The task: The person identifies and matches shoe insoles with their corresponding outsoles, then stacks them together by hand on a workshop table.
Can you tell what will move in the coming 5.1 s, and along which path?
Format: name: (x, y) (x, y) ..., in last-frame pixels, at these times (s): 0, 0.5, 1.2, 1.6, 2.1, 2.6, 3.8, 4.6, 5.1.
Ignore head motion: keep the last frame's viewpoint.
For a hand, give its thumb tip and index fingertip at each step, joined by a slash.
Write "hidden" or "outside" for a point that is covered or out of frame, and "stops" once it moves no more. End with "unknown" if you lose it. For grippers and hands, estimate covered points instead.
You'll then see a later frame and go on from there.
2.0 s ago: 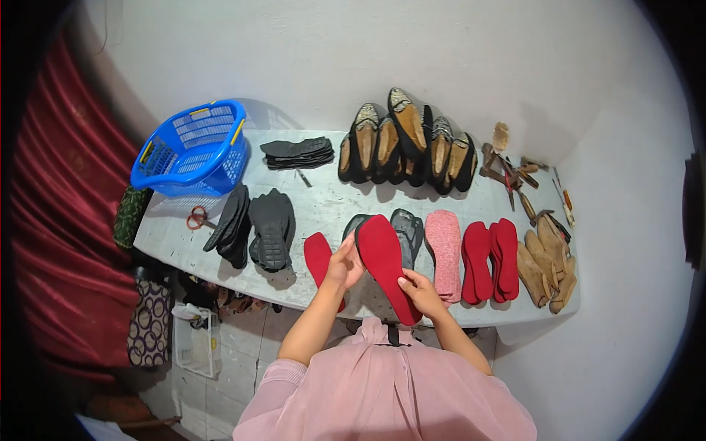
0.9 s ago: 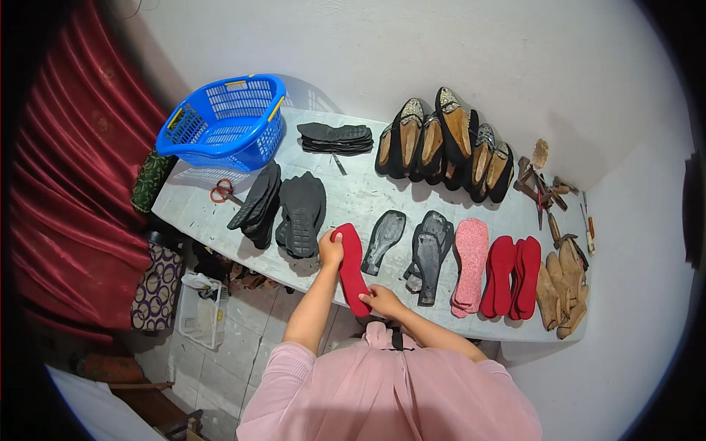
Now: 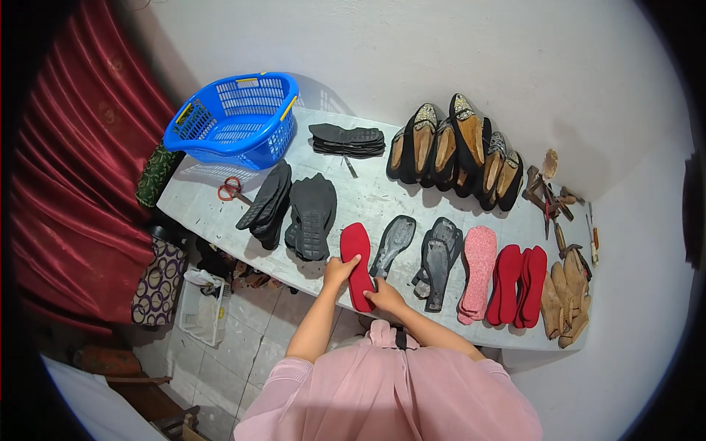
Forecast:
red insole on black sole: (357, 265) (357, 265) (377, 265) (361, 290) (310, 298) (195, 172) (283, 150) (252, 114) hidden
left hand: (359, 257)/(347, 263) (363, 265)/(347, 266) (378, 270)/(372, 252) (361, 295)/(357, 276) (310, 306)/(291, 283) (192, 174)/(183, 159) (282, 142)/(278, 141) (258, 102)/(264, 93) (260, 155)/(264, 139)
right hand: (363, 292)/(376, 278) (356, 292)/(364, 284) (364, 290)/(378, 272) (357, 321)/(366, 297) (311, 331)/(318, 302) (257, 216)/(266, 192) (304, 211)/(322, 202) (322, 219)/(343, 208) (422, 287)/(445, 279)

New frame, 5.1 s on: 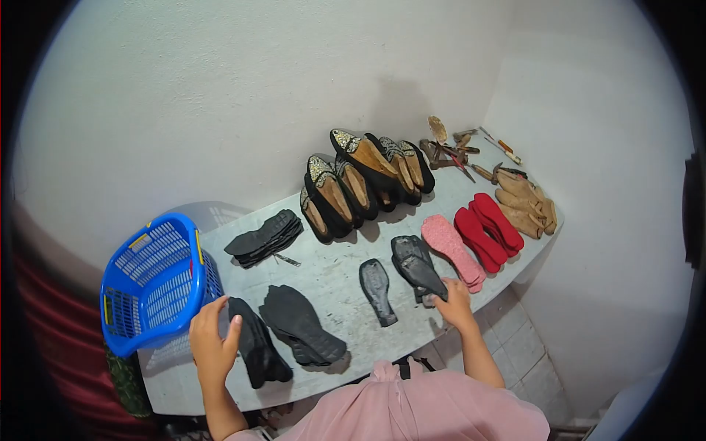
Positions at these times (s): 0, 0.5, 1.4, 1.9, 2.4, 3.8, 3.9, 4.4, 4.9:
red insole: (479, 236) (479, 236) (482, 254) (465, 261) (422, 272) (347, 299) (350, 305) (350, 320) (347, 324)
left hand: (234, 319)/(224, 301) (356, 309)/(350, 303) (391, 305)/(366, 294) (384, 292)/(378, 286) (348, 313)/(362, 278) (324, 300)/(316, 284) (324, 303)/(316, 287) (321, 314)/(316, 300) (323, 321)/(338, 295)
right hand: (435, 300)/(444, 279) (486, 255)/(492, 238) (484, 284)/(493, 268) (474, 285)/(479, 267) (449, 303)/(443, 276) (380, 343)/(374, 308) (381, 341)/(375, 308) (376, 340)/(370, 334) (375, 343)/(368, 338)

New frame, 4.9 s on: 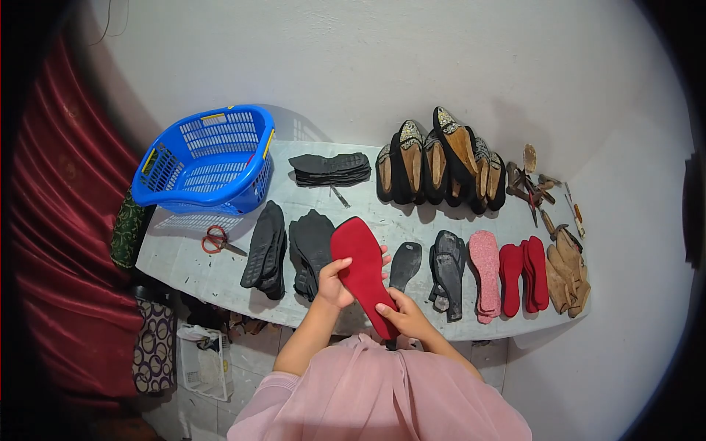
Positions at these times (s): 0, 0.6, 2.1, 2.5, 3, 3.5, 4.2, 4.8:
red insole: (363, 273) (365, 272) (386, 291) (401, 297) (443, 300) (423, 285) (301, 250) (204, 152)
left hand: (347, 253)/(373, 240) (348, 241)/(369, 238) (350, 271)/(355, 262) (378, 261)/(380, 249) (429, 272)/(428, 269) (421, 284)/(422, 278) (314, 273)/(304, 250) (210, 160)/(212, 155)
right hand: (376, 305)/(373, 298) (376, 302)/(374, 291) (412, 314)/(409, 300) (422, 321)/(419, 308) (456, 320)/(455, 317) (436, 310)/(433, 306) (329, 284)/(327, 273) (319, 247)/(321, 235)

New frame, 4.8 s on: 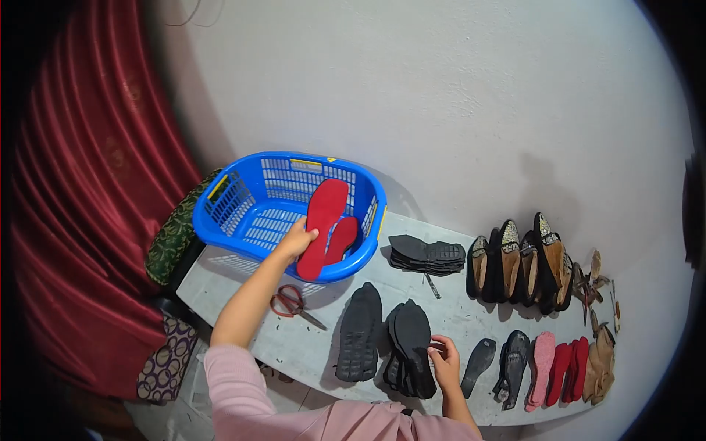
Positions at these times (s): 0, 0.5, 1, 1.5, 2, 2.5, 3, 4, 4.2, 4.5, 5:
red insole: (322, 227) (341, 238) (348, 238) (348, 238) hidden hidden hidden hidden hidden hidden hidden
black outsole: hidden hidden hidden hidden hidden hidden hidden (507, 386) (499, 399) hidden hidden
red insole: (558, 373) (558, 373) (558, 373) (558, 373) (558, 373) (560, 368) (559, 382) (517, 386) (508, 394) (505, 394) (513, 390)
black outsole: (478, 365) (478, 365) (478, 365) (478, 365) (478, 365) (478, 365) (474, 364) (501, 384) (494, 396) hidden hidden
left hand: (318, 230)/(318, 221) (343, 239)/(343, 237) (343, 222)/(340, 214) (373, 243)/(376, 238) (488, 360)/(489, 353) (499, 405)/(498, 397) (482, 366)/(469, 350) (499, 384)/(515, 370) (485, 397)/(512, 374) (488, 394)/(515, 372) (503, 380)/(527, 361)
right hand: (429, 350)/(433, 338) (461, 359)/(467, 351) (457, 360)/(462, 352) (493, 383)/(498, 375) (553, 395)/(560, 387) (554, 388)/(565, 381) (556, 400)/(564, 391) (527, 420)/(538, 394) (522, 425)/(535, 399) (517, 426)/(530, 399) (520, 424)/(537, 397)

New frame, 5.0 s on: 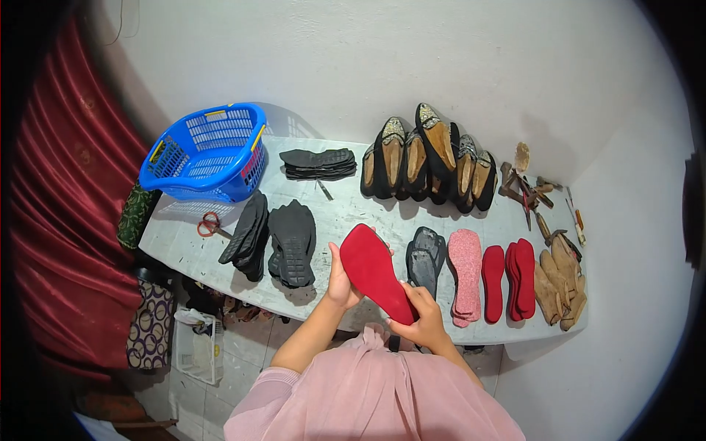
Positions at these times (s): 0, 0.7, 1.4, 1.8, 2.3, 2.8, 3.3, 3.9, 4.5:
black outsole: hidden hidden hidden hidden hidden hidden (372, 285) (374, 281) (360, 275)
red insole: (375, 272) (382, 279) (372, 277) (375, 278) (378, 282) (375, 287) (378, 295) (398, 303) (390, 295)
black outsole: hidden hidden hidden hidden hidden hidden (372, 285) (374, 281) (360, 275)
left hand: (326, 242)/(371, 230) (333, 252)/(375, 238) (356, 256)/(370, 240) (359, 256)/(371, 240) (364, 259)/(378, 246) (351, 255)/(359, 252) (349, 287)/(351, 278) (352, 277)/(352, 258) (336, 264)/(339, 258)
right hand: (390, 319)/(402, 282) (401, 325)/(410, 287) (389, 321)/(396, 285) (391, 323)/(400, 286) (393, 308)/(403, 310) (393, 312)/(393, 305) (396, 320)/(395, 292) (401, 301)/(404, 279) (398, 297)/(393, 273)

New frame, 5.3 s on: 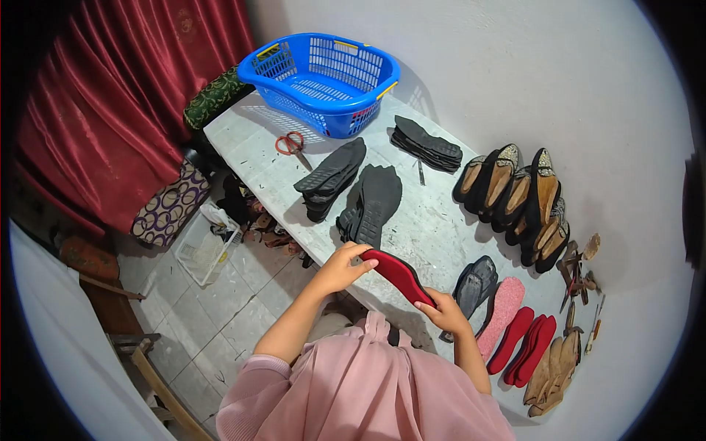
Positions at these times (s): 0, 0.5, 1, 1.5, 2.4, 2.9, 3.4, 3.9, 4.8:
red insole: (397, 277) (366, 254) (357, 186) (286, 86) (356, 116) (355, 99) (355, 99) hidden hidden
left hand: (376, 266)/(375, 253) (338, 225)/(342, 223) (348, 209)/(347, 182) (279, 97)/(279, 83) (348, 113)/(348, 118) (359, 67)/(361, 67) (331, 141)/(342, 124) (438, 238)/(439, 212) (451, 312)/(452, 290)
right hand: (417, 305)/(416, 294) (389, 277)/(398, 279) (369, 214)/(370, 219) (357, 186)/(369, 170) (418, 215)/(424, 211) (425, 216)/(430, 212) (436, 241)/(442, 238) (506, 334)/(513, 329) (526, 361)/(539, 366)

